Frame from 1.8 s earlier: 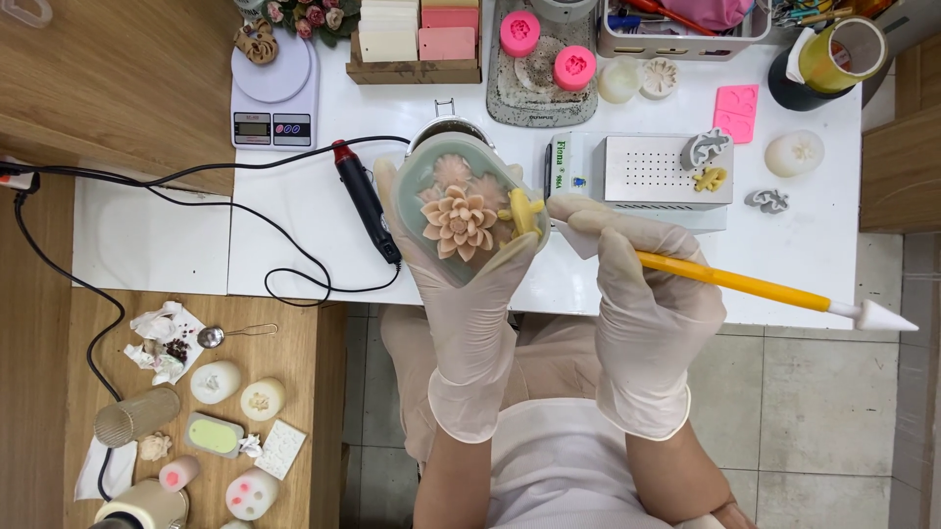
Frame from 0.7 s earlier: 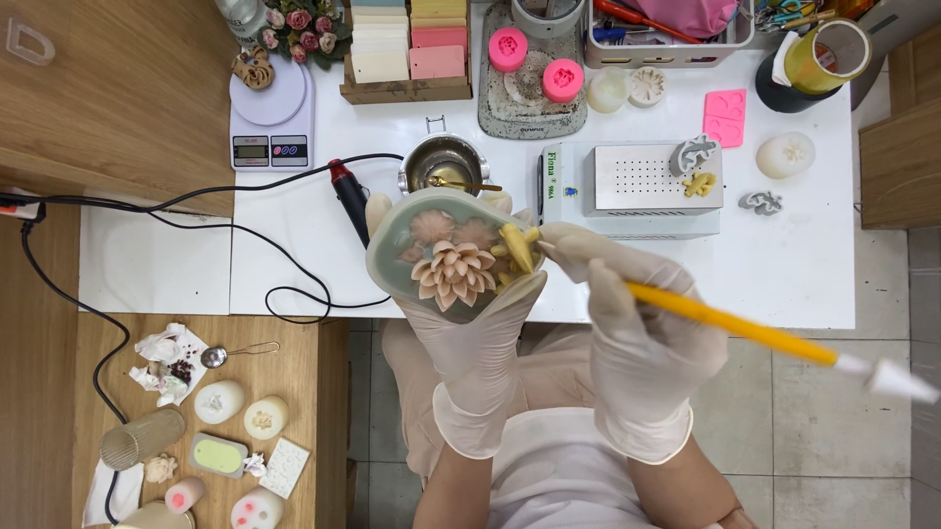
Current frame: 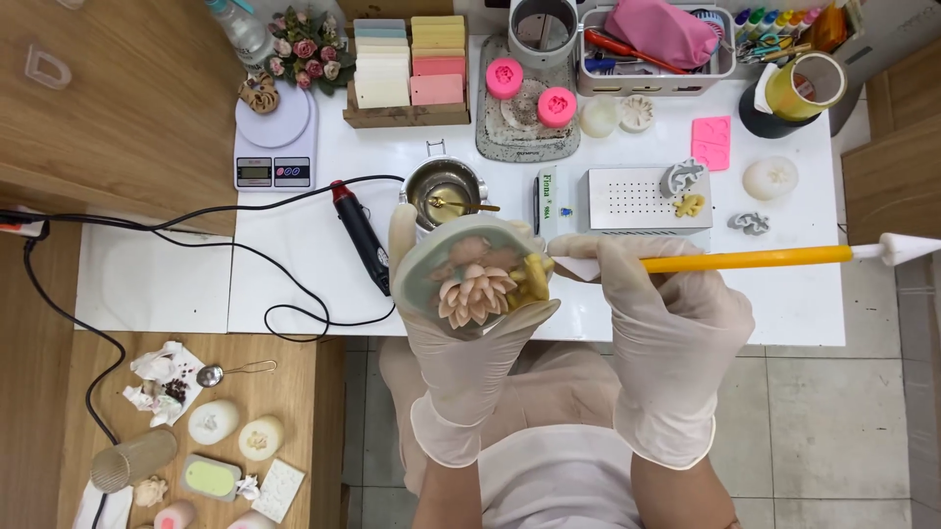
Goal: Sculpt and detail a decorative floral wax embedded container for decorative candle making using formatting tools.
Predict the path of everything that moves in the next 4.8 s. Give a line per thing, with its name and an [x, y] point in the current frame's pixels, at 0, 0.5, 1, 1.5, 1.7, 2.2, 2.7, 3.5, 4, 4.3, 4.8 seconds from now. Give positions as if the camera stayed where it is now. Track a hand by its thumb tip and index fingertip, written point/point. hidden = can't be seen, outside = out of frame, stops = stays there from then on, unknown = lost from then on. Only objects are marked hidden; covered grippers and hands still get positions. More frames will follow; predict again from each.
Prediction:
green oval candle container with pink wax flower: [469, 276] [471, 276] [476, 276] [470, 276] [472, 277] [471, 273] [467, 277] [447, 262] [443, 259] [419, 247] [359, 245]
yellow sculpting tool with white tips: [747, 260] [747, 264] [746, 260] [737, 256] [743, 256] [735, 255] [722, 266] [683, 250] [663, 246] [589, 201] [470, 185]
left hand: [547, 313]/[472, 258] [531, 311]/[485, 265] [544, 312]/[499, 269] [544, 311]/[469, 257] [546, 313]/[469, 256] [541, 309]/[466, 249] [544, 308]/[459, 251] [518, 287]/[449, 226] [503, 297]/[443, 226] [455, 274]/[424, 225] [350, 256]/[338, 224]
right hand: [609, 244]/[601, 258] [608, 245]/[605, 263] [608, 246]/[605, 258] [600, 244]/[594, 255] [607, 242]/[601, 258] [602, 247]/[604, 270] [589, 255]/[587, 265] [577, 251]/[564, 251] [564, 246]/[549, 248] [517, 197]/[503, 203] [447, 220]/[467, 225]

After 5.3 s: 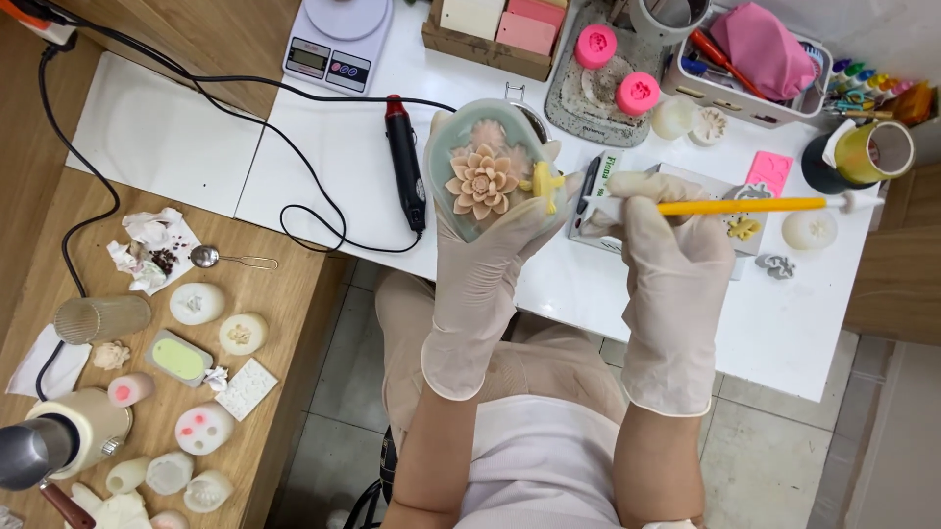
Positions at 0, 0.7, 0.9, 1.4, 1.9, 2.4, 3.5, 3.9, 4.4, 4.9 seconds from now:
green oval candle container with pink wax flower: [490, 170] [548, 216] [554, 210] [537, 161] [543, 183] [577, 208] [594, 289] [580, 185] [588, 170] [591, 194]
yellow sculpting tool with white tips: [735, 206] [809, 243] [800, 250] [808, 257] [779, 283] [795, 297] [764, 262] [770, 307] [713, 358] [811, 358]
left hand: [539, 208]/[488, 126] [603, 296]/[543, 202] [604, 294]/[542, 182] [514, 213]/[501, 150] [444, 196]/[485, 141] [493, 202]/[525, 160] [532, 215]/[584, 191] [514, 203]/[505, 133] [500, 210]/[501, 131] [583, 292]/[544, 176]
right hand: [645, 199]/[625, 190] [700, 216]/[704, 214] [698, 223]/[715, 212] [714, 232]/[726, 226] [687, 256]/[705, 240] [677, 256]/[702, 251] [628, 248]/[628, 252] [649, 238]/[674, 227] [615, 283]/[635, 278] [714, 312]/[694, 309]

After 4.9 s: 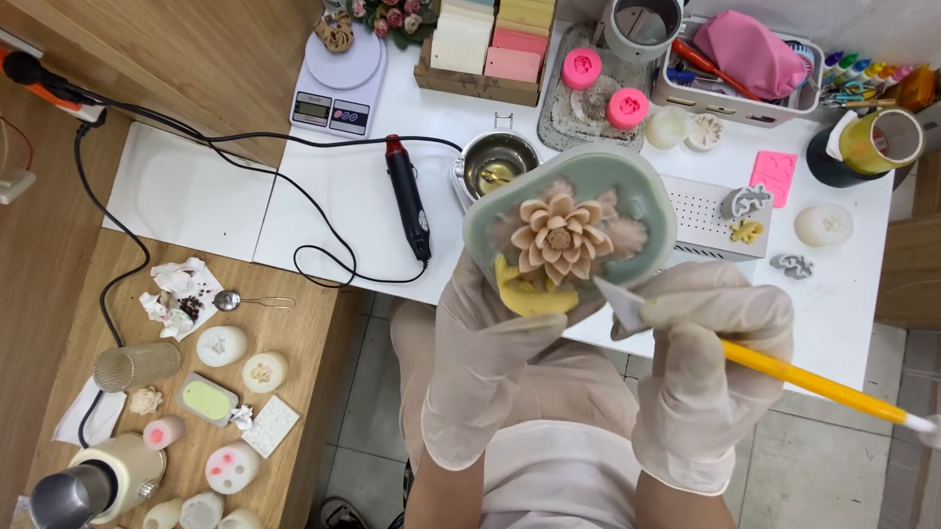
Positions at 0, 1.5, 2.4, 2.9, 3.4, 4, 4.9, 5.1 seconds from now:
green oval candle container with pink wax flower: [569, 225] [573, 251] [573, 251] [564, 246] stops
yellow sculpting tool with white tips: [787, 373] [806, 393] [800, 389] [796, 380] [795, 380] [790, 387] stops
left hand: [567, 319]/[527, 209] [576, 312]/[519, 208] [592, 329]/[507, 204] [587, 317]/[512, 210] [586, 328]/[497, 202] [586, 327]/[500, 211] stops
right hand: [688, 334]/[678, 329] [707, 367]/[674, 356] [698, 368]/[669, 356] [704, 368]/[671, 351] [701, 364]/[672, 346] [689, 361]/[666, 348] stops

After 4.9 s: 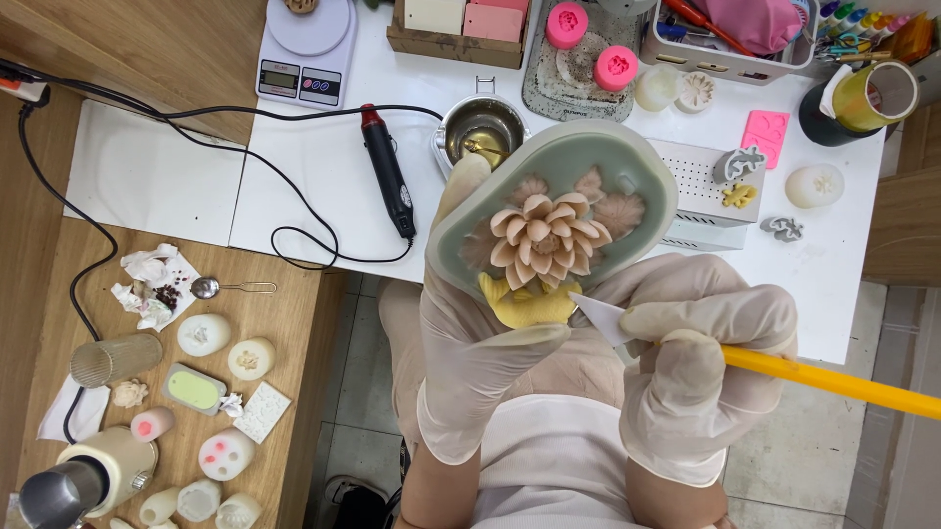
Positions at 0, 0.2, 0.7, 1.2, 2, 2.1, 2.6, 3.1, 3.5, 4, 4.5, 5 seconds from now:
green oval candle container with pink wax flower: [553, 220] [555, 221] [554, 221] [554, 228] [552, 229] [553, 230] [558, 236] [564, 236] [565, 236] [551, 232] stops
yellow sculpting tool with white tips: [803, 375] [801, 382] [801, 388] [795, 391] [793, 395] [831, 389] [828, 371] [830, 367] [819, 346] [790, 324] [794, 318] [788, 304]
left hand: [576, 310]/[485, 183] [577, 311]/[487, 185] [579, 322]/[478, 175] [573, 339]/[480, 182] [576, 331]/[476, 180] [572, 340]/[475, 178] [580, 329]/[486, 178] [580, 316]/[493, 177] [567, 354]/[491, 179] [561, 352]/[480, 176] [551, 354]/[485, 175] [559, 315]/[500, 178]
right hand: [696, 360]/[665, 331] [689, 362]/[664, 334] [688, 369]/[660, 338] [683, 367]/[657, 343] [692, 373]/[655, 346] [717, 370]/[668, 340] [727, 362]/[680, 339] [732, 364]/[683, 341] [736, 348]/[676, 341] [737, 331]/[670, 334] [733, 316]/[674, 319] [724, 313]/[668, 329]

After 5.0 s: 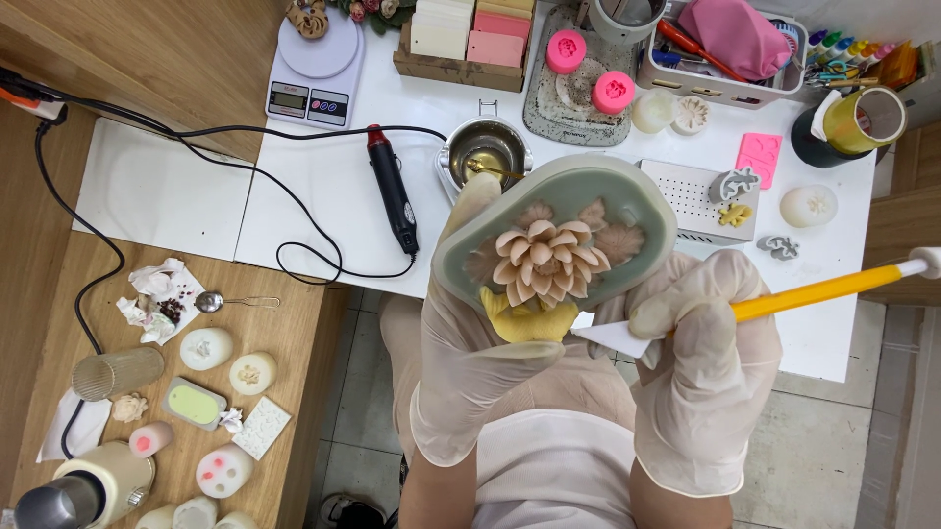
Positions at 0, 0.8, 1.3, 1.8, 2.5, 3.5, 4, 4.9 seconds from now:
green oval candle container with pink wax flower: [554, 242] [559, 245] [429, 233] [476, 292] [491, 251] [518, 254] [515, 254] [455, 263]
yellow sculpting tool with white tips: [772, 303] [774, 300] [813, 266] [610, 102] [557, 88] [548, 86] [560, 74] [612, 51]
left hand: [558, 317]/[501, 193] [565, 351]/[493, 194] [441, 298]/[405, 203] [426, 287]/[468, 275] [444, 228]/[482, 227] [480, 225]/[513, 234] [477, 224]/[513, 234] [407, 242]/[452, 242]
right hand: [713, 311]/[662, 332] [714, 296]/[668, 325] [736, 231]/[704, 272] [562, 114]/[565, 114] [522, 105]/[530, 109] [516, 103]/[519, 105] [525, 90]/[533, 98] [568, 68]/[567, 78]

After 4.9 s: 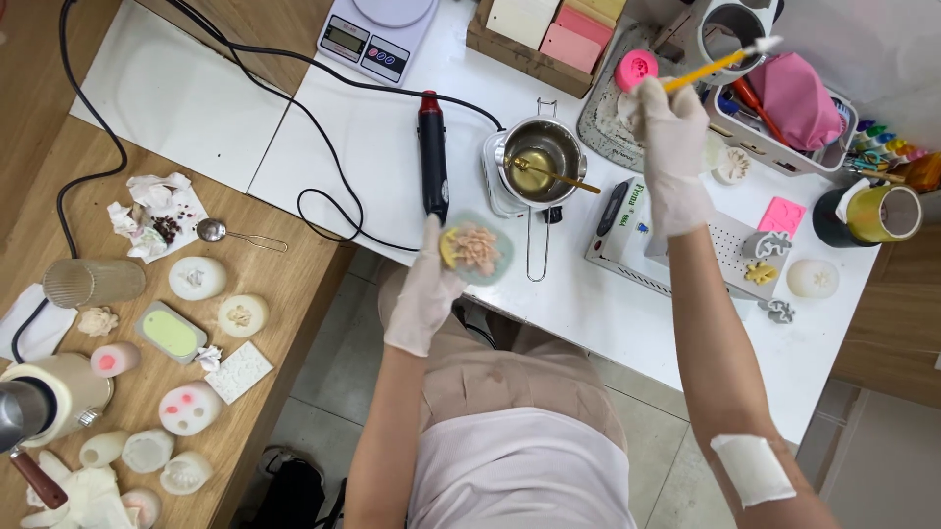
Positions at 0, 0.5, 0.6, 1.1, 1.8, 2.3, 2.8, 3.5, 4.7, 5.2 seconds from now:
green oval candle container with pink wax flower: [475, 250] [579, 204] [619, 204] [669, 220] [693, 257] [676, 251] [674, 248] [658, 233] [531, 185] [552, 161]
yellow sculpting tool with white tips: [697, 75] [852, 303] [898, 360] [851, 413] [752, 486] [750, 477] [736, 455] [741, 433] [908, 501] hidden
left hand: [433, 216]/[475, 227] [499, 173]/[567, 157] [532, 176]/[593, 156] [578, 197]/[654, 157] [575, 251]/[655, 199] [560, 248]/[632, 197] [567, 236]/[647, 191] [551, 225]/[626, 163] [489, 172]/[518, 143] [508, 152]/[538, 118]
right hand: [646, 80]/[641, 90] [773, 242]/[779, 246] [821, 282]/[814, 302] [752, 318]/[773, 329] [654, 365]/[655, 356] [655, 360]/[654, 356] [636, 335]/[650, 330] [646, 325]/[668, 336] outside/[870, 368] unknown

